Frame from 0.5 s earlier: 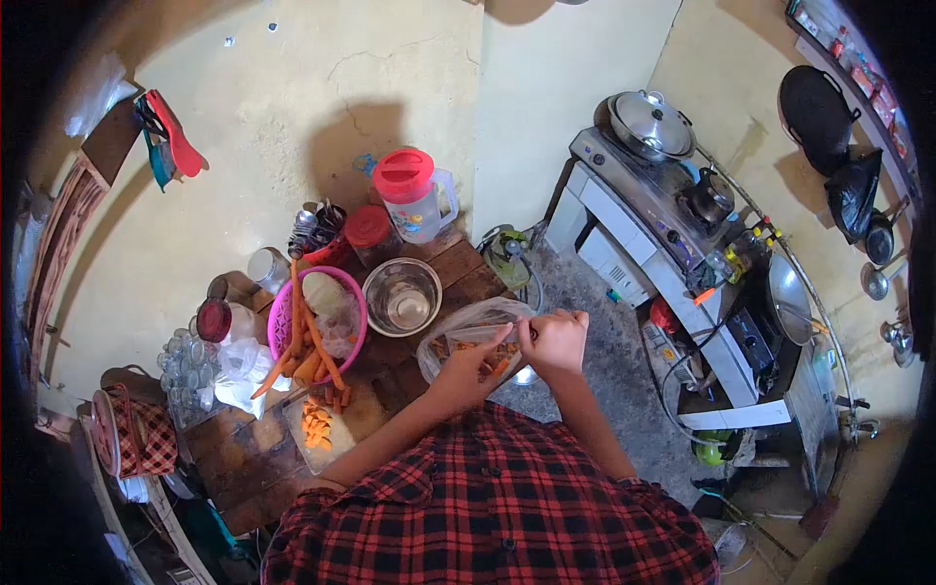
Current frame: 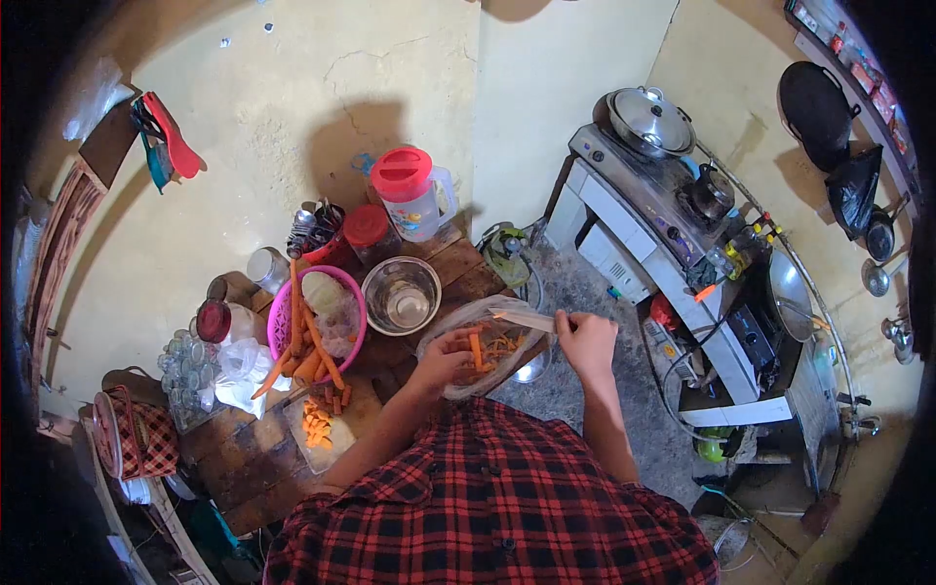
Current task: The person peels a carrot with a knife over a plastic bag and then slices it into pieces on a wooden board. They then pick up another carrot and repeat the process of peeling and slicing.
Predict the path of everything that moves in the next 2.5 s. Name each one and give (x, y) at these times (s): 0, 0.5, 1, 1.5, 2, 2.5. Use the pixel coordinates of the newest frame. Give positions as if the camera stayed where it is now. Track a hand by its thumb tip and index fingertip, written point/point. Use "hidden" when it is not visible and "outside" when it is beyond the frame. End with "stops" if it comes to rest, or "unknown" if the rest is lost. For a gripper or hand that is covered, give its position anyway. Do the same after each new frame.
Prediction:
small orange carrot piece: (475, 350) (472, 361) (474, 336) (463, 336) (453, 340) (456, 352)
steel kitchen knife: (538, 322) (532, 329) (526, 355) (510, 361) (507, 360) (502, 364)
left hand: (475, 357)/(476, 330) (481, 367)/(491, 321) (468, 342)/(475, 307) (457, 345)/(462, 305) (456, 353)/(438, 317) (458, 368)/(431, 345)
right hand: (561, 315)/(568, 332) (554, 313)/(563, 325) (537, 335)/(558, 349) (526, 337)/(550, 354) stops

